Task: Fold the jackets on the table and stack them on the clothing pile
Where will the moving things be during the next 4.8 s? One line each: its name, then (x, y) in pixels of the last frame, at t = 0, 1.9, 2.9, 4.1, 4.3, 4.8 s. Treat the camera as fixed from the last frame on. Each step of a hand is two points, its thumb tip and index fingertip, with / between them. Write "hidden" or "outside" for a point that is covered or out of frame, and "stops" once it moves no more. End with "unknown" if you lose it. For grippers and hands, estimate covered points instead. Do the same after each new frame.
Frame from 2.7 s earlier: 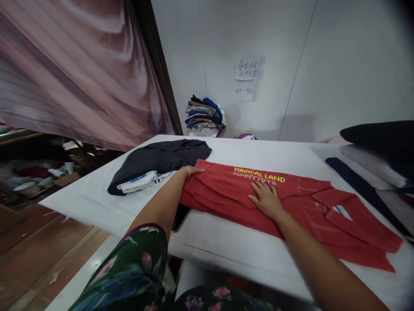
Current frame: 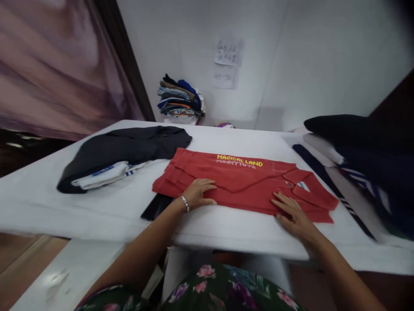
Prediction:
red collared jacket with lettering: (243, 184) (254, 189) (241, 185) (224, 181) (224, 181) (228, 181)
left hand: (215, 203)/(216, 188) (175, 185)/(183, 181) (215, 177)/(211, 168) stops
right hand: (278, 214)/(270, 200) (260, 214)/(255, 200) (249, 187)/(249, 176) (238, 170)/(238, 163) (265, 165)/(267, 162) (247, 170)/(247, 163)

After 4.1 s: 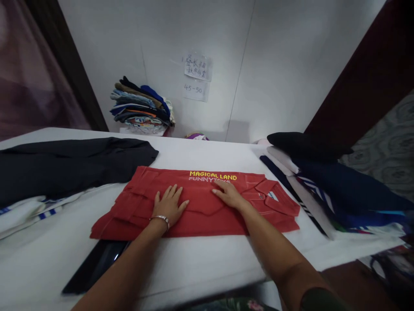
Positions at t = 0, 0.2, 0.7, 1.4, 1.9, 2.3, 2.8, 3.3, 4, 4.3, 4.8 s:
red collared jacket with lettering: (199, 203) (200, 203) (204, 202) (226, 202) (225, 200) (226, 203) (203, 204) (200, 206) stops
left hand: (186, 200)/(181, 188) (186, 200)/(182, 188) (186, 200)/(182, 189) (153, 177)/(147, 175) (142, 176)/(138, 176) (139, 178)/(134, 179) (149, 168)/(132, 174) (151, 173)/(133, 173) (147, 172)/(132, 173) stops
right hand: (214, 189)/(214, 181) (240, 180)/(241, 176) (224, 187)/(223, 179) (218, 194)/(215, 188) (218, 194)/(215, 188) (218, 195)/(215, 189) (228, 186)/(223, 181) (255, 178)/(253, 176) (258, 176)/(257, 177) (258, 177)/(256, 179) (257, 178)/(254, 174)

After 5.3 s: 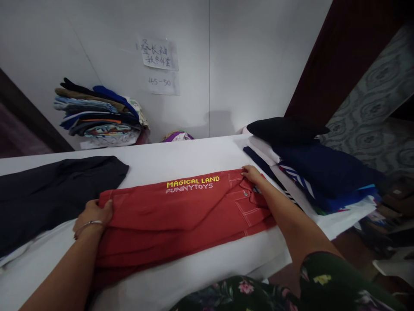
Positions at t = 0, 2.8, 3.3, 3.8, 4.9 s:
red collared jacket with lettering: (186, 219) (190, 214) (214, 210) (222, 208) (223, 209)
left hand: (114, 198)/(98, 202) (126, 198)/(114, 199) (127, 204)/(117, 203) (131, 199)/(126, 203) unknown
right hand: (242, 173)/(241, 168) (266, 180)/(268, 175) (208, 190)/(208, 179) (208, 195)/(208, 187) (202, 212)/(198, 197)

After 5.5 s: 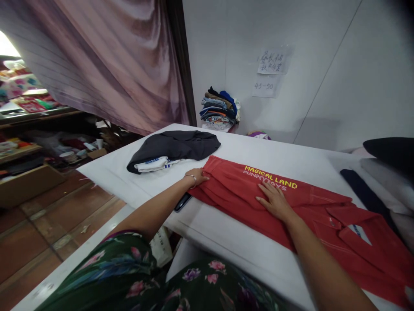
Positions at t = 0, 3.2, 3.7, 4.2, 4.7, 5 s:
red collared jacket with lettering: (281, 208) (300, 209) (298, 214) (305, 218) stops
left hand: (209, 178)/(202, 178) (371, 196)/(356, 180) (286, 196)/(283, 184) (304, 213)/(294, 193) (294, 196)/(284, 183) (279, 174)/(278, 171)

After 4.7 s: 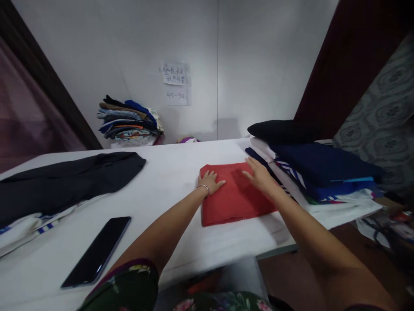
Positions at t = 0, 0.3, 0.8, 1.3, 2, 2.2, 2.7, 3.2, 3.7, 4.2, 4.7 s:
red collared jacket with lettering: (236, 193) (238, 193) (237, 194) (236, 193) (235, 196) (235, 194) (233, 193) (234, 193) (216, 197) (212, 198) (210, 199)
left hand: (225, 181)/(218, 175) (210, 169)/(210, 167) (209, 163)/(207, 169) (210, 164)/(206, 165) (227, 184)/(222, 177) (228, 184)/(222, 176) (218, 178)/(214, 174) (213, 184)/(200, 179) (198, 188)/(187, 174) (191, 192)/(182, 179) (191, 192)/(181, 181)
right hand: (246, 174)/(246, 162) (238, 183)/(241, 176) (238, 183)/(241, 175) (237, 182)/(241, 175) (243, 171)/(246, 165) (243, 170)/(246, 164) (240, 186)/(241, 179) (274, 195)/(279, 186) (258, 203)/(262, 190) (253, 204)/(248, 195) (220, 190)/(220, 175)

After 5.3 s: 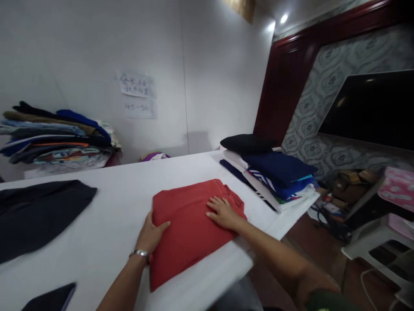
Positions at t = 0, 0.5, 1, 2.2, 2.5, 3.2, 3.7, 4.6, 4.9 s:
red collared jacket with lettering: (193, 224) (194, 219) (186, 228) (195, 227) (199, 229) (196, 225) (198, 224) (200, 223) (202, 228)
left hand: (169, 218)/(154, 209) (167, 214)/(151, 203) (158, 220)/(146, 208) (158, 193)/(159, 195) (161, 199)/(156, 203) (179, 205)/(170, 199) (182, 208)/(171, 201) (182, 208)/(172, 201) (174, 204)/(168, 199)
right hand: (206, 214)/(205, 203) (238, 230)/(236, 213) (201, 204)/(200, 185) (201, 198)/(202, 190) (202, 198)/(202, 191) (202, 199)/(202, 192) (199, 196)/(199, 189) (204, 197)/(203, 189) (205, 198)/(205, 191)

